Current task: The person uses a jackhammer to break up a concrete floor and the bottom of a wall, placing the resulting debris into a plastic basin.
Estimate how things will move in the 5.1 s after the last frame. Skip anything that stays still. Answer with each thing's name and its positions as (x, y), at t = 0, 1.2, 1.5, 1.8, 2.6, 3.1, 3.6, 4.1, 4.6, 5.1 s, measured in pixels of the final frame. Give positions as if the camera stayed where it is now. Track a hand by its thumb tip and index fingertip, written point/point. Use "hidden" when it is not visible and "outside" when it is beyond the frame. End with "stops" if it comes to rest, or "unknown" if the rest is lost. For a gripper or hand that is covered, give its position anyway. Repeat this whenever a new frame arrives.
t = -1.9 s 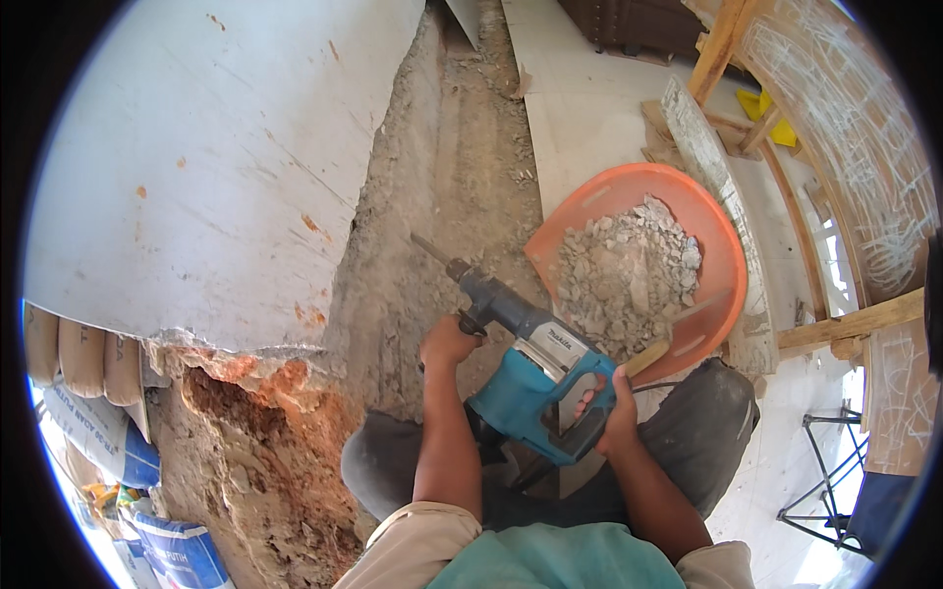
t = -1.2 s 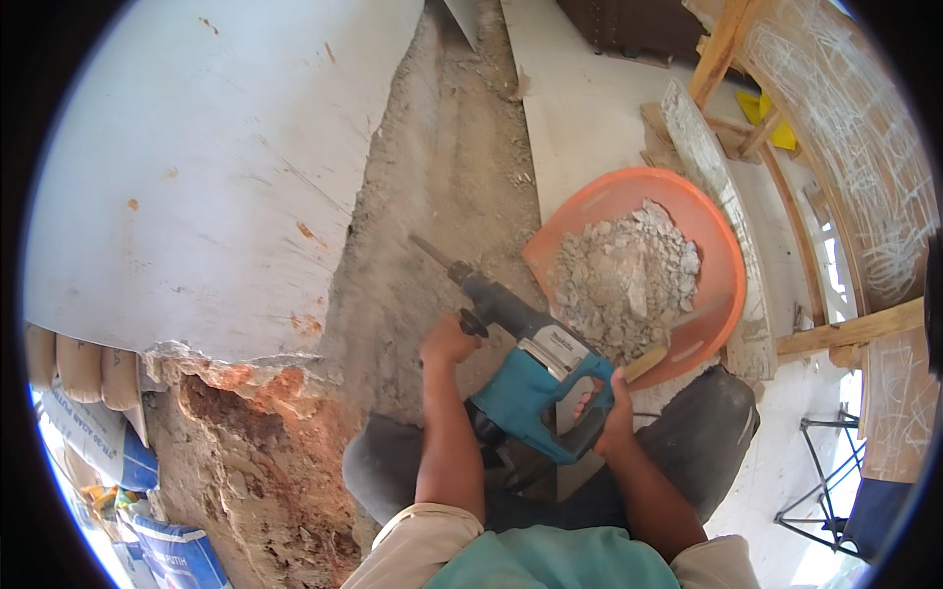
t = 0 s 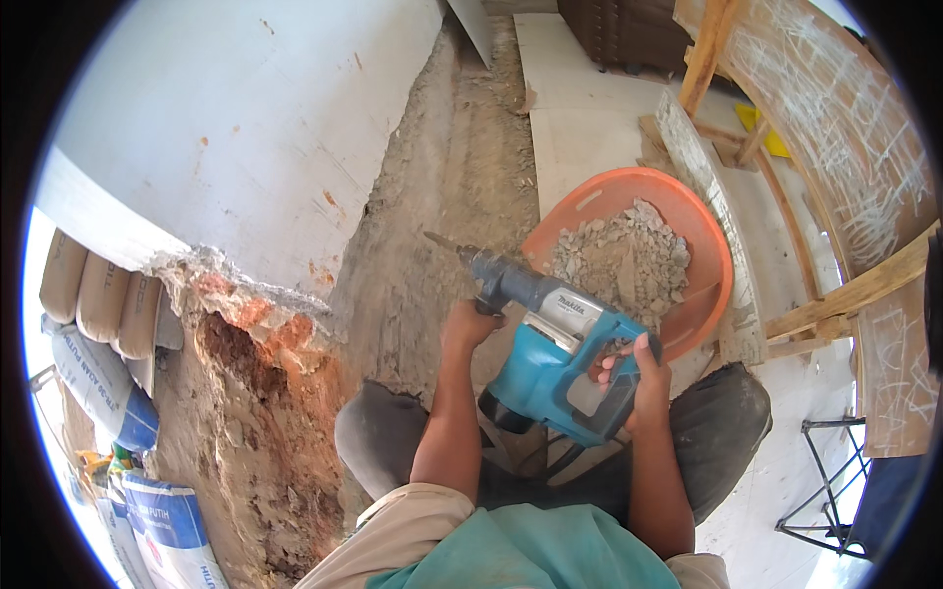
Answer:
blue Makita jackhammer: (557, 324) (496, 269) (491, 269) (494, 259) (533, 261) (512, 267) (551, 270) (549, 290) (561, 296) (543, 319)
left hand: (504, 325)/(489, 316) (493, 267)/(494, 273) (489, 264)/(491, 271) (489, 268)/(489, 275) (515, 263)/(513, 266) (495, 263)/(488, 263) (506, 274)/(497, 278) (510, 293)/(502, 282) (488, 278)/(510, 287) (470, 295)/(492, 287)
right hand: (643, 334)/(627, 351) (492, 237)/(521, 242) (486, 233)/(510, 236) (490, 215)/(509, 229) (551, 209)/(584, 232) (549, 231)/(572, 248) (624, 235)/(621, 250) (611, 270)/(614, 273) (629, 282)/(623, 289) (601, 342)/(603, 328)

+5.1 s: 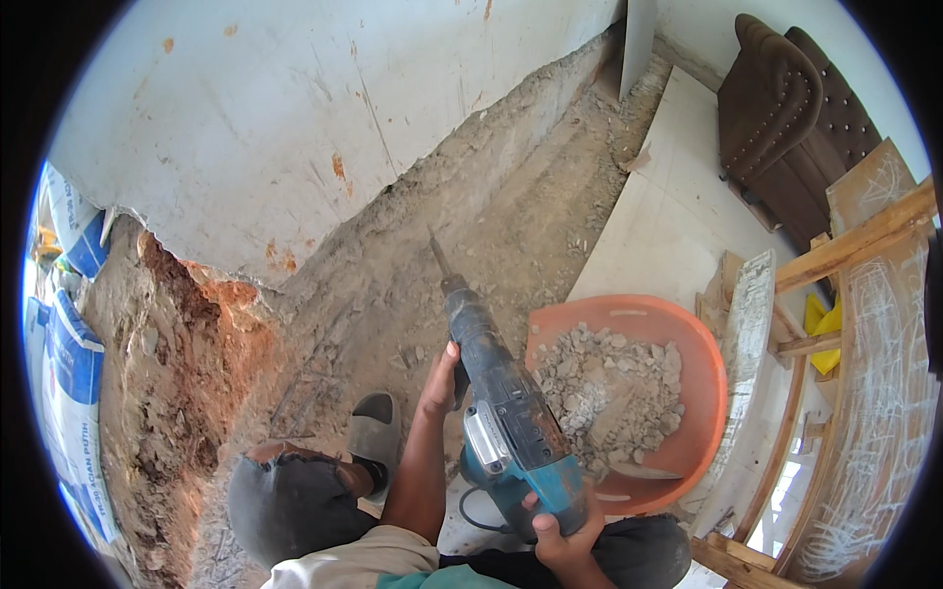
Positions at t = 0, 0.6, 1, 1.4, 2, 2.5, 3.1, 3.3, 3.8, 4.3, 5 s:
blue Makita jackhammer: (501, 427) (486, 408) (501, 413) (511, 435) (496, 424) (502, 413) (500, 427) (495, 417) (501, 408) (508, 388) (510, 325)
left hand: (448, 341)/(478, 338) (449, 333)/(468, 339) (462, 340)/(486, 345) (464, 347)/(488, 355) (453, 338)/(476, 348) (461, 329)/(481, 344) (457, 338)/(481, 349) (451, 332)/(478, 338) (454, 327)/(482, 329) (460, 311)/(490, 331) (459, 273)/(504, 284)
right hand: (533, 518)/(548, 488) (510, 479)/(524, 463) (533, 487)/(545, 470) (543, 524)/(557, 498) (527, 509)/(542, 486) (530, 494)/(545, 473) (530, 513)/(548, 490) (521, 505)/(540, 484) (527, 498)/(550, 473) (545, 471)/(565, 449) (543, 341)/(574, 322)

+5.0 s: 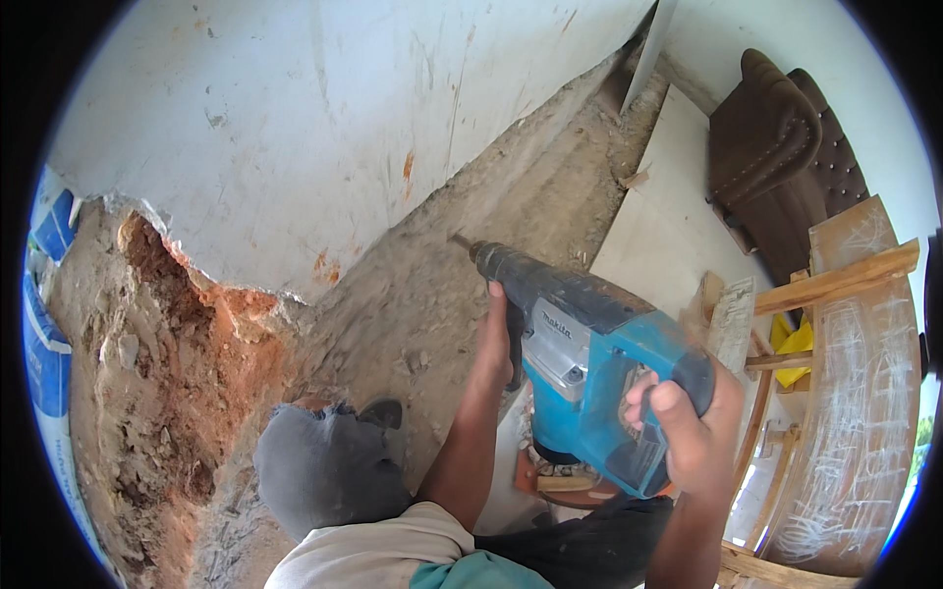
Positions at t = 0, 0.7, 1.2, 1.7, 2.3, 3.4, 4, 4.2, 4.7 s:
blue Makita jackhammer: (561, 349) (563, 347) (571, 378) (587, 409) (608, 399) (605, 352) (566, 318) (560, 332) (597, 357)
left hand: (489, 285)/(525, 297) (506, 287)/(526, 311) (522, 307)/(526, 335) (527, 328)/(531, 355) (545, 327)/(535, 353) (527, 290)/(541, 317) (495, 279)/(527, 306) (492, 288)/(522, 314) (518, 288)/(540, 322)
right hand: (657, 387)/(653, 361) (639, 363)/(626, 366) (656, 405)/(636, 412) (687, 447)/(662, 449) (705, 427)/(677, 436) (726, 354)/(697, 376) (667, 293)/(652, 317) (658, 321)/(645, 342) (735, 377)/(700, 394)

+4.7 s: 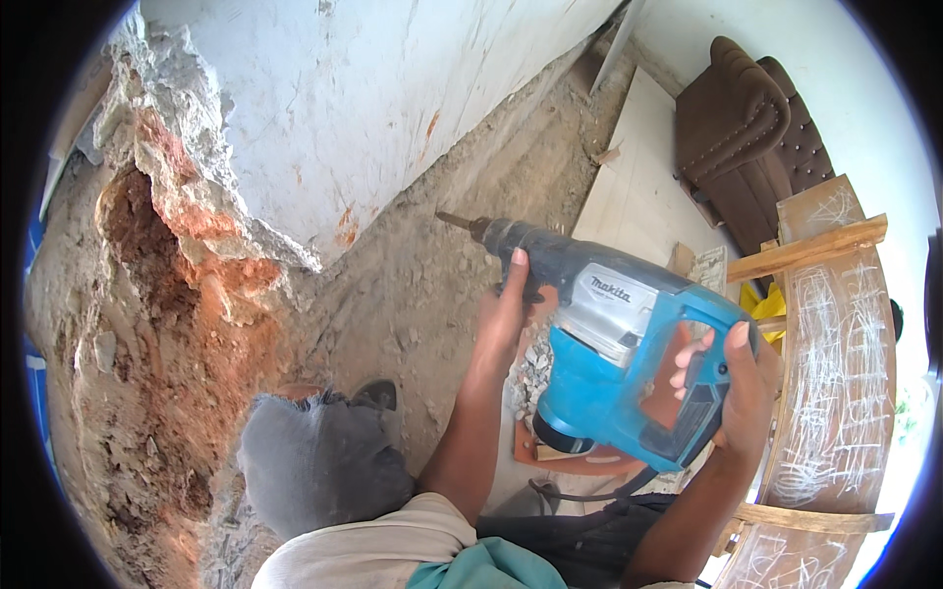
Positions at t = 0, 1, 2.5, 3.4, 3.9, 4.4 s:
blue Makita jackhammer: (606, 314) (603, 333) (590, 330) (577, 332) (588, 299) (578, 296)
left hand: (517, 254)/(535, 289) (524, 269)/(526, 303) (522, 271)/(513, 297) (498, 266)/(513, 297) (509, 247)/(525, 282) (497, 245)/(519, 269)
right hand: (745, 316)/(708, 338) (724, 350)/(691, 362) (695, 350)/(669, 358) (688, 363)/(667, 360) (708, 296)/(680, 311) (699, 291)/(674, 303)

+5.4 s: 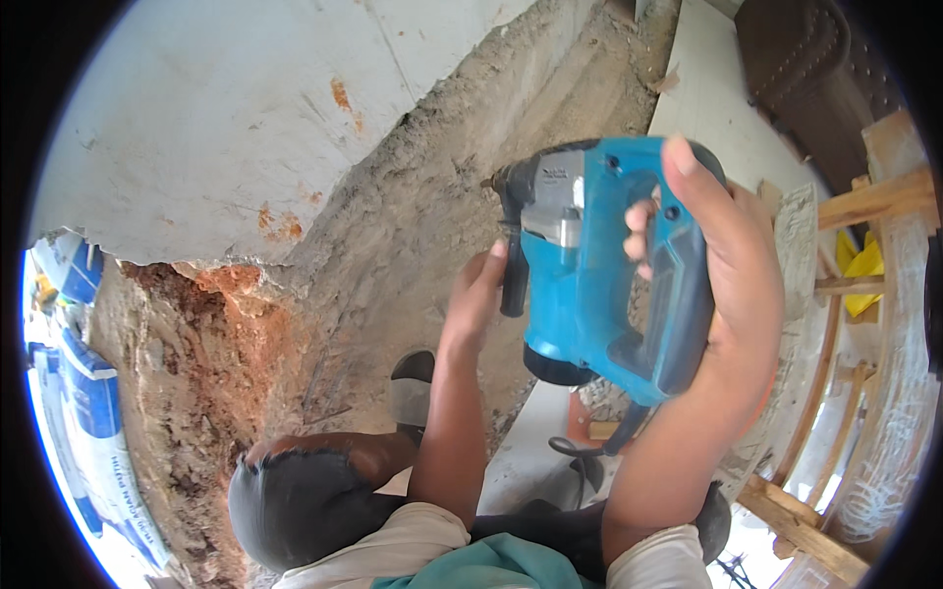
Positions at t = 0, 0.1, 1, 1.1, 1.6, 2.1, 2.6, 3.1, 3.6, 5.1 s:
blue Makita jackhammer: (567, 221) (568, 238) (660, 276) (654, 280) (639, 270) (640, 264) (640, 268) (629, 263) (604, 256) (618, 264)
left hand: (500, 242)/(501, 255) (468, 268)/(466, 278) (576, 380)/(503, 247) (468, 368)/(400, 285) (497, 396)/(452, 315) (517, 438)/(487, 365) (525, 463)/(506, 404) (635, 526)/(615, 449) outside (604, 528)/(611, 475)
right hand: (675, 128)/(654, 186) (660, 142)/(641, 192) (693, 189)/(670, 222) (693, 192)/(670, 229) (705, 188)/(678, 216) (712, 185)/(685, 217) (710, 190)/(682, 217) (708, 186)/(682, 217) (715, 192)/(682, 213) (715, 190)/(685, 218)

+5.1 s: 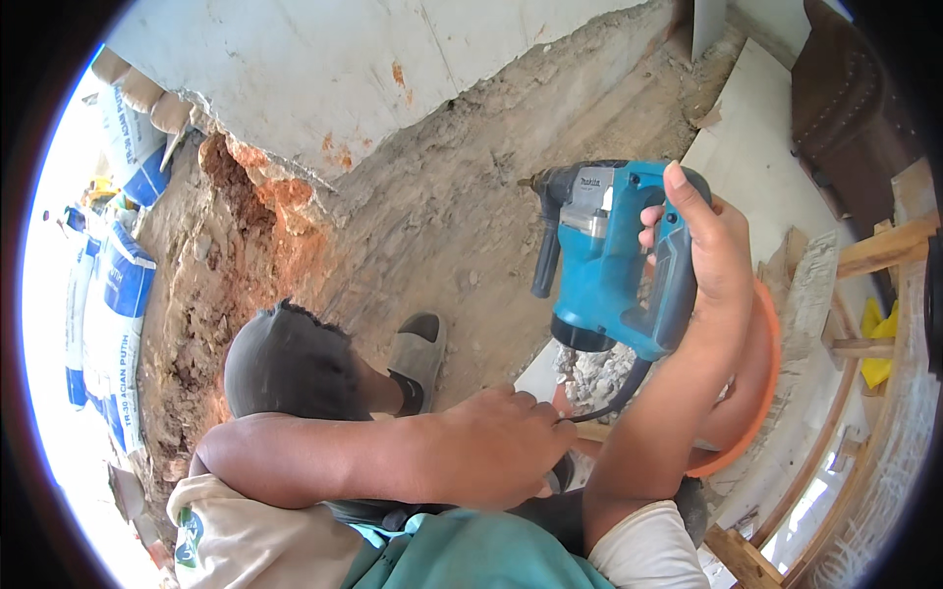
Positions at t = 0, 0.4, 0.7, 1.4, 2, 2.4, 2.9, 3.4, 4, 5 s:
blue Makita jackhammer: (592, 221) (601, 221) (605, 221) (609, 225) (610, 225) (611, 229) (605, 227) (595, 223) (596, 363) (559, 382)
left hand: (541, 488)/(562, 434) (529, 461)/(543, 413) (523, 457)/(539, 405) (525, 452)/(539, 402) (523, 451)/(536, 402) (521, 449)/(533, 397) (530, 332)/(525, 322) (566, 251)/(558, 247) (542, 316)/(530, 303) (506, 324)/(494, 308)
right hand: (675, 159)/(663, 196) (667, 162)/(659, 198) (670, 160)/(659, 197) (663, 163)/(654, 198) (664, 162)/(654, 198) (661, 163)/(651, 196) (657, 160)/(650, 202) (673, 166)/(660, 211) (681, 427)/(630, 429) (639, 449)/(587, 448)

